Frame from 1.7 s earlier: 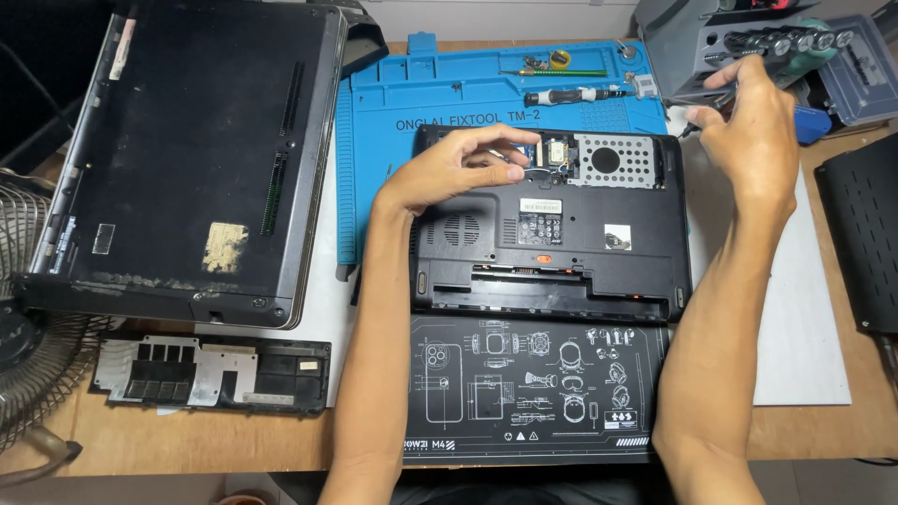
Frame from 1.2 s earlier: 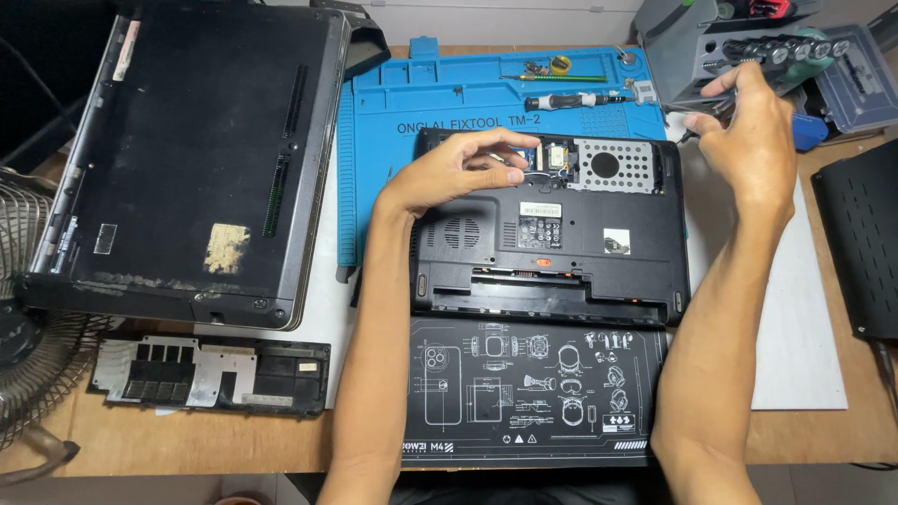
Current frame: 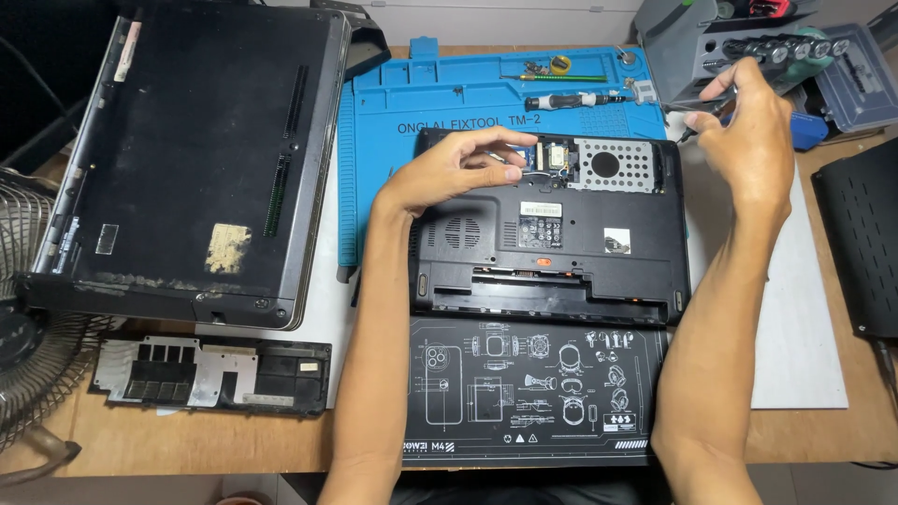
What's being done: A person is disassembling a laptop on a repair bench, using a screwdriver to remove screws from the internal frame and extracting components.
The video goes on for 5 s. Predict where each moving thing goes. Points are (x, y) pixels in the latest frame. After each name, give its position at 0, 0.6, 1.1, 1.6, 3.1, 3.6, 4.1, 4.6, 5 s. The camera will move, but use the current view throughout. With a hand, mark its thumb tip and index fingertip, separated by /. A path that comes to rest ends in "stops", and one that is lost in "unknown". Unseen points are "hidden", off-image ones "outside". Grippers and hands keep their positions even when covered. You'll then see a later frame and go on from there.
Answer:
black precision screwdriver with silver cap: (716, 112) (720, 110) (574, 113) (518, 140) (487, 135) (483, 134) (478, 137) stops
left hand: (518, 175)/(536, 145) (490, 126)/(501, 110) (513, 149)/(520, 121) (513, 161)/(525, 140) (482, 157)/(478, 155) (480, 153)/(488, 145) (474, 157)/(481, 154) stops
right hand: (695, 117)/(712, 102) (696, 118)/(720, 93) (553, 130)/(567, 98) (505, 145)/(519, 139) (503, 141)/(490, 107) (499, 144)/(488, 106) (492, 151)/(478, 113) (495, 150)/(484, 117) (494, 150)/(486, 121)

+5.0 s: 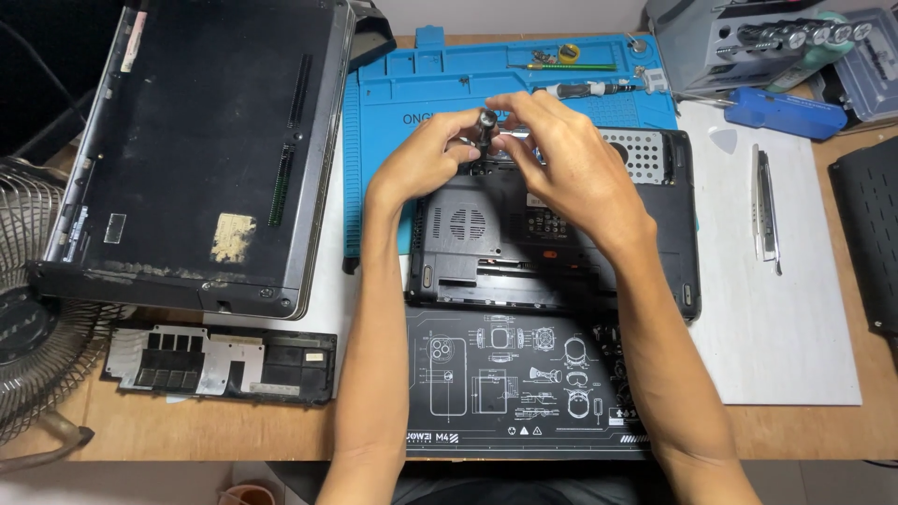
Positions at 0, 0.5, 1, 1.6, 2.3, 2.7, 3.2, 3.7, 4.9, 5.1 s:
black precision screwdriver with silver cap: (484, 132) (482, 127) (515, 129) (618, 176) (610, 189) stops
left hand: (478, 152)/(489, 150) (480, 148)/(502, 138) (508, 155)/(512, 148) (604, 203)/(627, 177) (595, 205)/(600, 207) (596, 204)/(626, 196) (602, 208)/(608, 202) (593, 206)/(598, 203) stops
right hand: (501, 140)/(493, 110) (503, 138)/(497, 107) (535, 137)/(529, 103) (629, 182)/(630, 167) (628, 190)/(626, 178) (632, 187)/(634, 179) (629, 186)/(633, 182) (617, 186)/(628, 181) stops

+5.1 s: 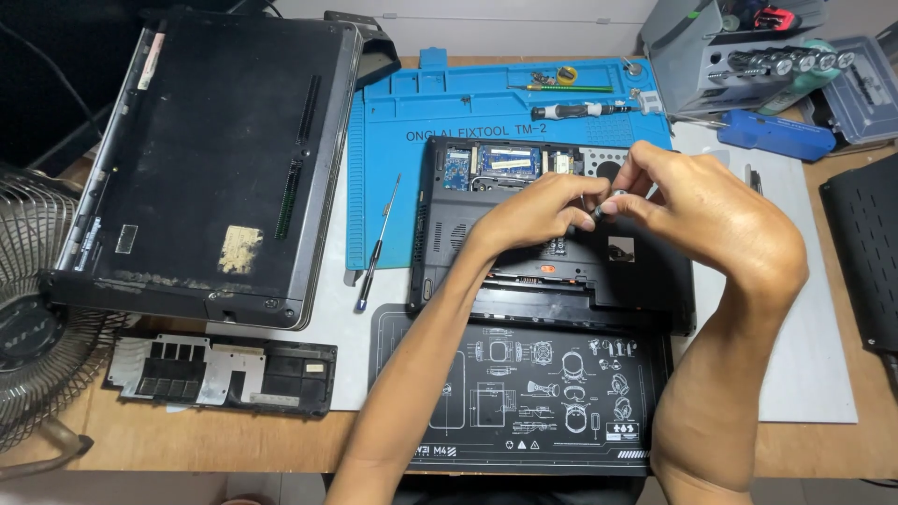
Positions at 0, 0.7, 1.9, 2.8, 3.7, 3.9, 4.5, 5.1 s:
left hand: (586, 221)/(587, 218) (582, 219)/(590, 220) (604, 232)/(612, 222) (613, 238)/(607, 221) (601, 232)/(596, 210) (608, 235)/(616, 203) (608, 239)/(611, 226) (601, 236)/(596, 215)

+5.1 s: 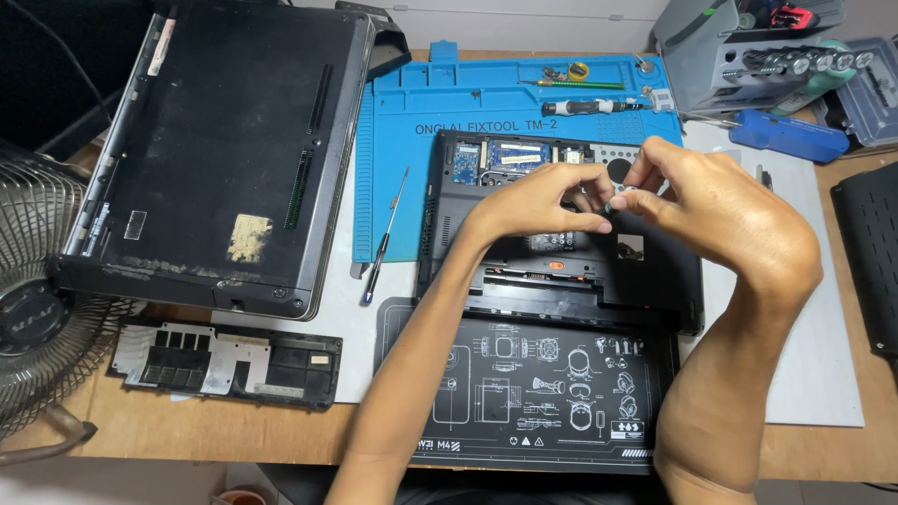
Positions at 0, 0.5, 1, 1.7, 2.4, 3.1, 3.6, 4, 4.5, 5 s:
left hand: (612, 232)/(606, 211) (625, 240)/(623, 220) (627, 244)/(626, 232) (615, 236)/(623, 218) (607, 234)/(615, 213) (619, 240)/(622, 223) (607, 232)/(613, 215) (606, 227)/(621, 201) (605, 227)/(597, 213) (608, 228)/(596, 211)

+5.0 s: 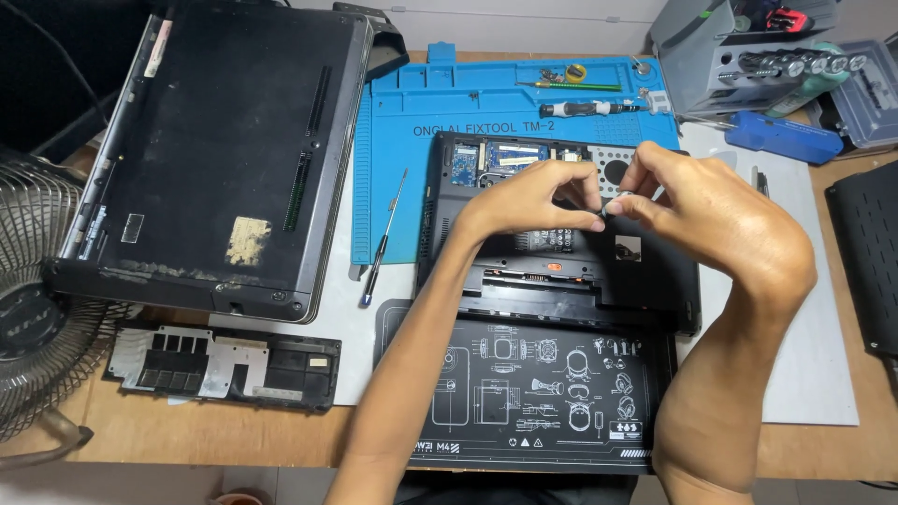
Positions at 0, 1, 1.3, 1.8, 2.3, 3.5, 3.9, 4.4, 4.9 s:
left hand: (605, 230)/(593, 212) (611, 233)/(622, 208) (611, 235)/(617, 220) (607, 234)/(620, 210) (604, 229)/(617, 203) (608, 234)/(601, 216) (611, 236)/(609, 222) (603, 230)/(608, 214) (593, 225)/(595, 217)

